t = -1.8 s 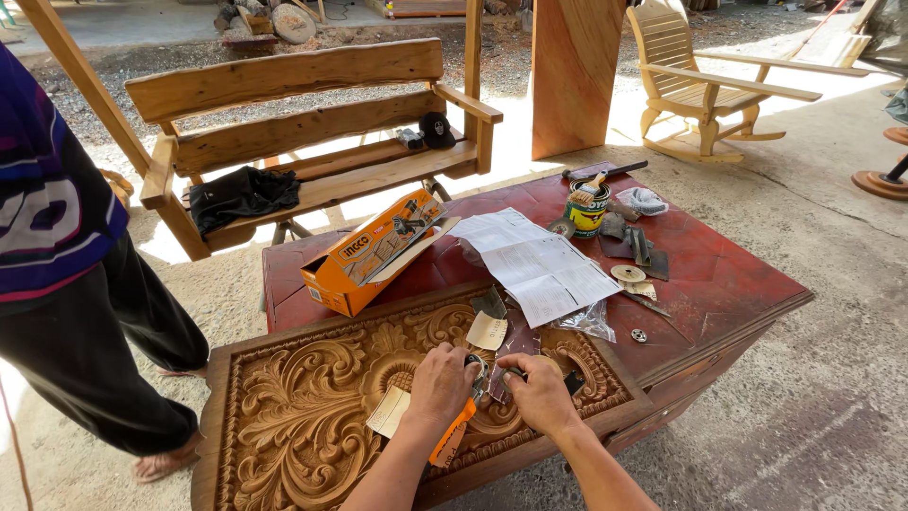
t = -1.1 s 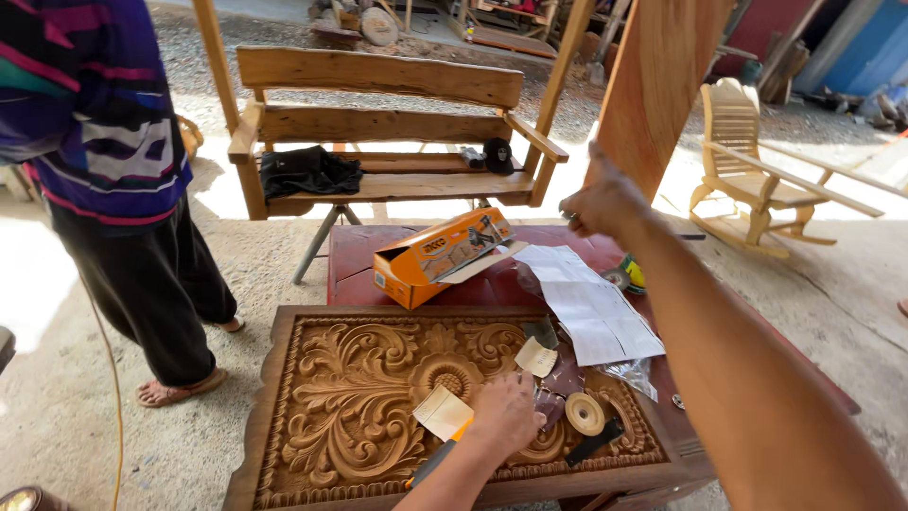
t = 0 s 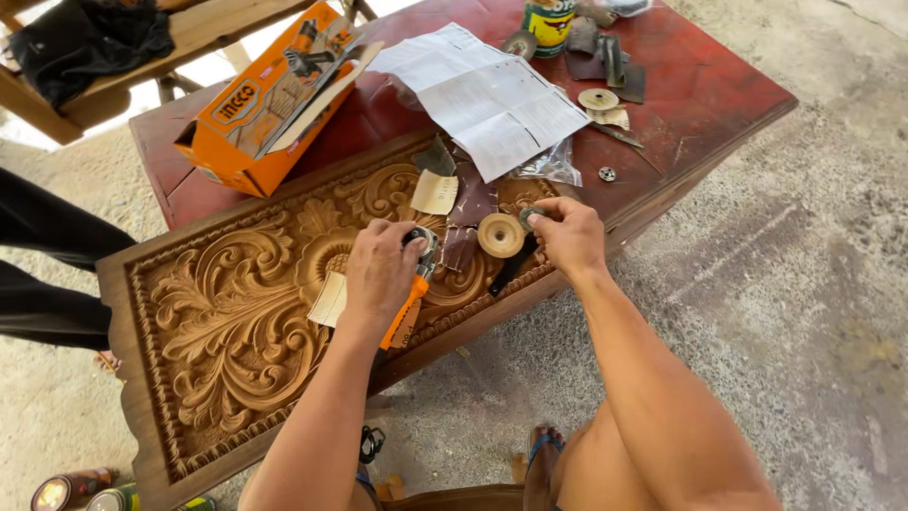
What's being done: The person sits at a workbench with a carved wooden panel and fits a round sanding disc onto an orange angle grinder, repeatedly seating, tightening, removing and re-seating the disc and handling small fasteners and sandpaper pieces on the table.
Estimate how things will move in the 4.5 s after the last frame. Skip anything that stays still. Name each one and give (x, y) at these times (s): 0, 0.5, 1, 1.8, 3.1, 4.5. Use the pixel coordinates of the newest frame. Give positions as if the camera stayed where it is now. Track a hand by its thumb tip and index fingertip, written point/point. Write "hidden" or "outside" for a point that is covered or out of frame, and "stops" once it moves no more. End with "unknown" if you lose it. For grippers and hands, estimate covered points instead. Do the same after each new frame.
orange angle grinder: (407, 301) (397, 301) (396, 315) (395, 306) (399, 312) (392, 312)
round tan sanding disc: (499, 234) (499, 234) (497, 235) (495, 235) (418, 229) (418, 234)
gray metal lock nut: (528, 219) (515, 229) (428, 235) hidden hidden hidden
left hand: (421, 238)/(413, 225) (393, 251)/(390, 233) (417, 248)/(418, 224) (398, 240)/(396, 230) (421, 244)/(409, 230) (409, 234)/(419, 219)
right hand: (533, 217)/(538, 205) (523, 228)/(522, 220) (442, 231)/(439, 226) (495, 237)/(516, 225) (461, 233)/(460, 227) (512, 213)/(509, 203)

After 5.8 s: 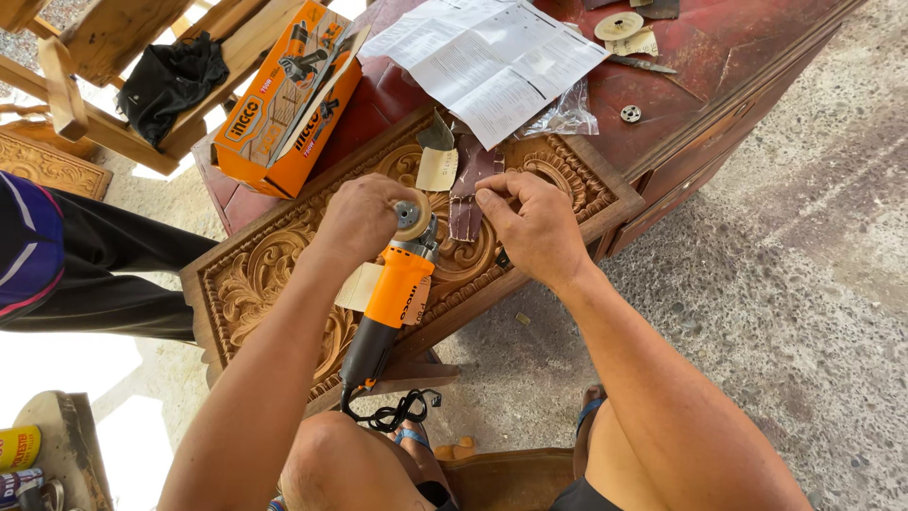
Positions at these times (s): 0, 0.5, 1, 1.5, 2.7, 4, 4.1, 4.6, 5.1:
orange angle grinder: (394, 290) (406, 267) (423, 283) (464, 293) (485, 319) (356, 264) (361, 277) (396, 278) (384, 269)
round tan sanding disc: (407, 214) (406, 211) (348, 188) (368, 228) (472, 244) (354, 180) (358, 202) (396, 220) (381, 214)
gray metal lock nut: (406, 216) (404, 211) hidden hidden (477, 233) (348, 180) (352, 204) (391, 226) (373, 215)
left hand: (395, 205)/(411, 195) (429, 287)/(385, 262) (401, 288)/(396, 267) (365, 226)/(382, 171) (531, 92)/(474, 130) (372, 310)/(341, 257) (376, 320)/(350, 274) (409, 314)/(381, 287) (407, 283)/(377, 265)
right hand: (479, 196)/(478, 189) (463, 219)/(466, 216) (424, 221)/(440, 175) (466, 227)/(458, 177) (562, 200)/(459, 200) (422, 208)/(420, 196) (422, 202)/(426, 182) (392, 210)/(419, 195) (399, 218)/(385, 197)

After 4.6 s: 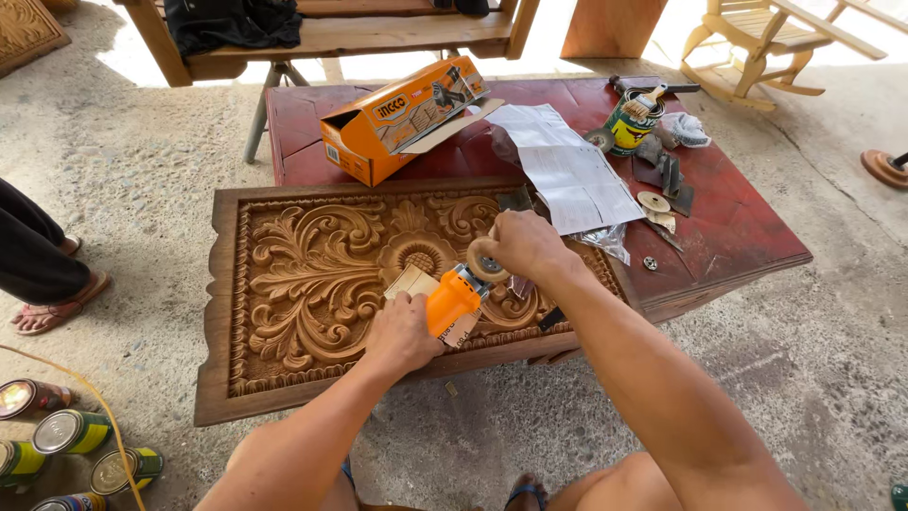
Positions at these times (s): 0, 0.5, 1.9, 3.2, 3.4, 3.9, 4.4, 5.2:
orange angle grinder: (447, 305) (450, 292) (444, 305) (445, 317) (439, 318) (436, 311) (436, 311) (443, 281)
round tan sanding disc: (488, 260) (476, 249) (479, 238) (570, 293) stops
gray metal lock nut: (490, 263) (479, 247) hidden (566, 281) (563, 293) stops
black metal flange washer: hidden hidden (474, 266) (477, 264) (478, 264) (477, 226) (512, 250) (479, 287)
left hand: (441, 341)/(422, 306) (461, 314)/(438, 286) (455, 230)/(460, 227) (483, 259)/(472, 249) (479, 275)/(484, 254) (483, 236)/(484, 218) (471, 239)/(480, 245) (452, 311)/(424, 270)
right hand: (482, 250)/(503, 248) (481, 258)/(472, 235) (497, 239)/(493, 246) (568, 283)/(567, 272) (572, 272)/(574, 268) (499, 283)/(495, 279) (513, 258)/(510, 245) (492, 297)/(486, 286)

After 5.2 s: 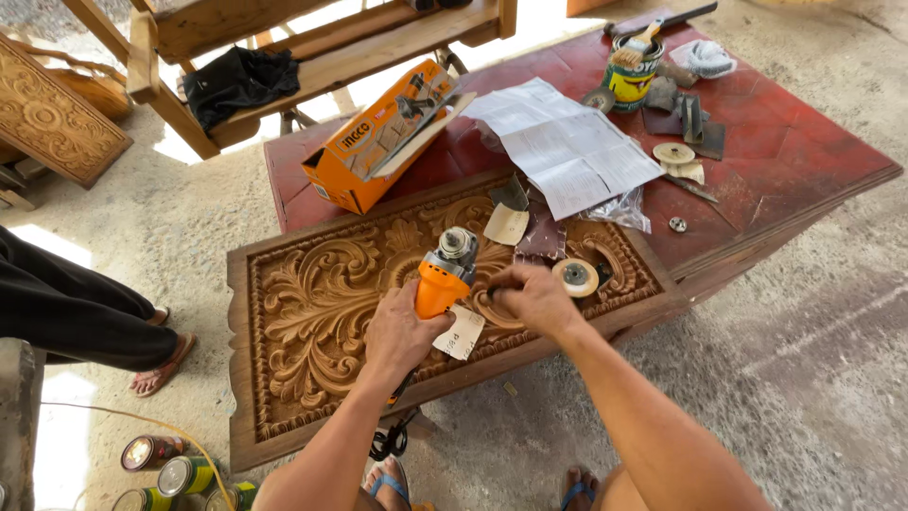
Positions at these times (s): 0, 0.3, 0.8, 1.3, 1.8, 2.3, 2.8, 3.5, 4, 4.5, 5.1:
orange angle grinder: (434, 294) (418, 261) (506, 318) (493, 358) (486, 317) (422, 320) (429, 315) (425, 326) (425, 326) (428, 328) (492, 366)
round tan sanding disc: (575, 277) (575, 277) (575, 277) (575, 277) (575, 277) (575, 278) (576, 279) (580, 278) (450, 252) (447, 258) (477, 232)
left hand: (451, 322)/(420, 285) (445, 280)/(404, 247) (456, 275)/(447, 272) (465, 286)/(454, 277) (511, 355)/(469, 290) (429, 357)/(405, 307) (454, 344)/(411, 306) (404, 260)/(399, 253) (415, 237)/(428, 256) (432, 299)/(410, 287) (475, 389)/(458, 322)
right hand: (496, 298)/(489, 287) (467, 275)/(468, 268) (537, 235)/(482, 254) (512, 280)/(476, 265) (520, 252)/(501, 248) (549, 277)/(554, 278) (578, 283)/(601, 263) (575, 276)/(598, 252) (460, 244)/(466, 249) (499, 279)/(497, 297) (523, 292)/(517, 262)

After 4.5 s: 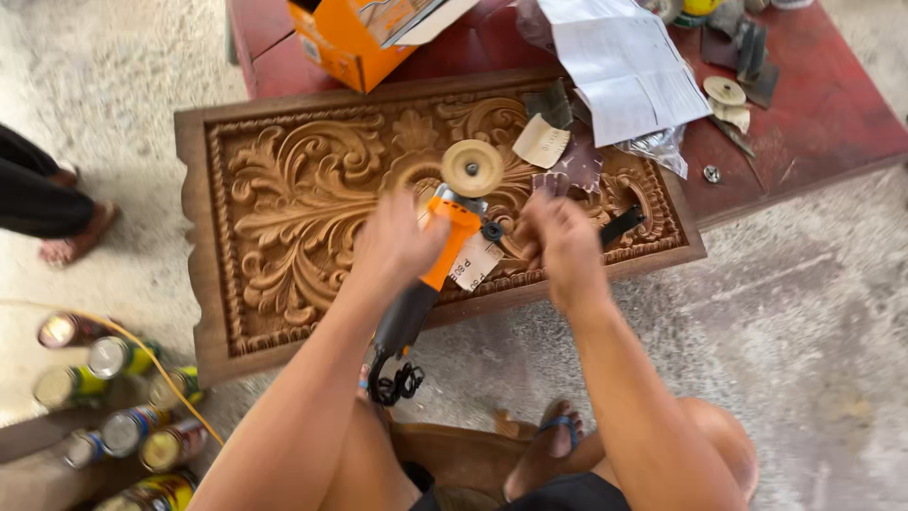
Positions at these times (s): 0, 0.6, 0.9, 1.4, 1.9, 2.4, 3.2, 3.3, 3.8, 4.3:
orange angle grinder: (441, 248) (574, 325) (704, 391) (728, 411) (696, 408) (752, 422) (734, 396) (731, 393) (807, 431) (746, 394)
round tan sanding disc: (471, 168) (579, 152) (678, 195) (781, 244) (790, 248) (841, 220) outside outside outside outside
left hand: (447, 215)/(418, 195) (542, 345)/(525, 262) (640, 194)/(646, 156) (693, 244)/(785, 206) (723, 262)/(763, 193) (829, 224)/(816, 66) outside outside outside (840, 402)/outside
right hand: (534, 205)/(524, 225) (607, 236)/(586, 194) (699, 293)/(689, 218) (722, 313)/(721, 240) (684, 308)/(705, 242) (701, 314)/(764, 251) (786, 317)/(735, 233) (783, 315)/(735, 235) (761, 345)/(793, 267) (752, 314)/(744, 248)

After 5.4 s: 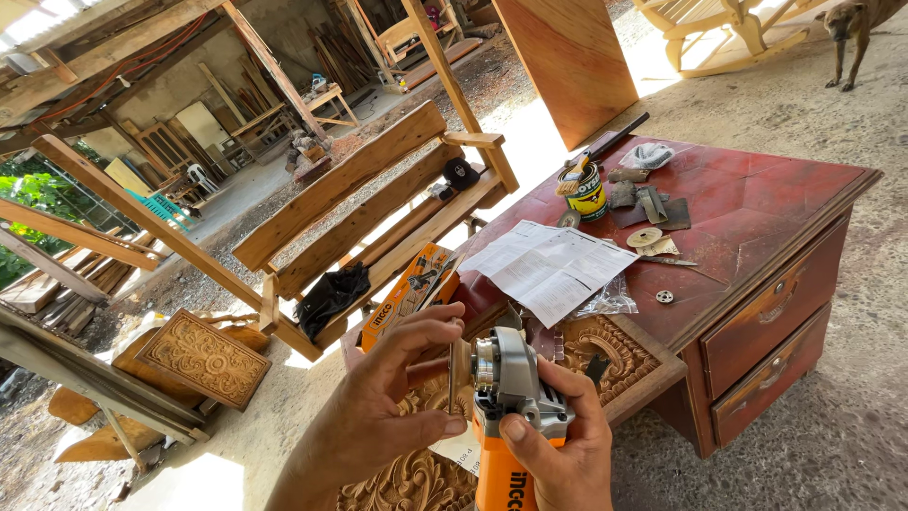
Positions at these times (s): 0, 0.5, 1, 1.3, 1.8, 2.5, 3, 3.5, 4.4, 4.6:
orange angle grinder: (506, 466) (505, 467) (512, 465) (514, 460) (510, 465) (506, 461) (508, 456) (510, 459) (589, 447) (620, 443)
round tan sanding disc: (457, 375) (455, 374) (443, 354) (417, 345) (421, 344) (457, 363) (464, 349) (465, 355) (587, 323) (607, 314)
left hand: (463, 422)/(458, 332) (462, 428)/(452, 335) (433, 399)/(443, 309) (383, 367)/(427, 294) (386, 371)/(430, 293) (468, 429)/(469, 343) (465, 390)/(455, 313) (457, 405)/(477, 327) (452, 390)/(448, 370) (491, 417)/(494, 411)
right hand: (511, 413)/(534, 368) (513, 416)/(534, 368) (502, 421)/(542, 369) (509, 418)/(550, 366) (510, 422)/(546, 369) (526, 406)/(537, 365) (534, 393)/(541, 362) (537, 393)/(540, 361) (631, 349)/(554, 355) (651, 344)/(584, 347)

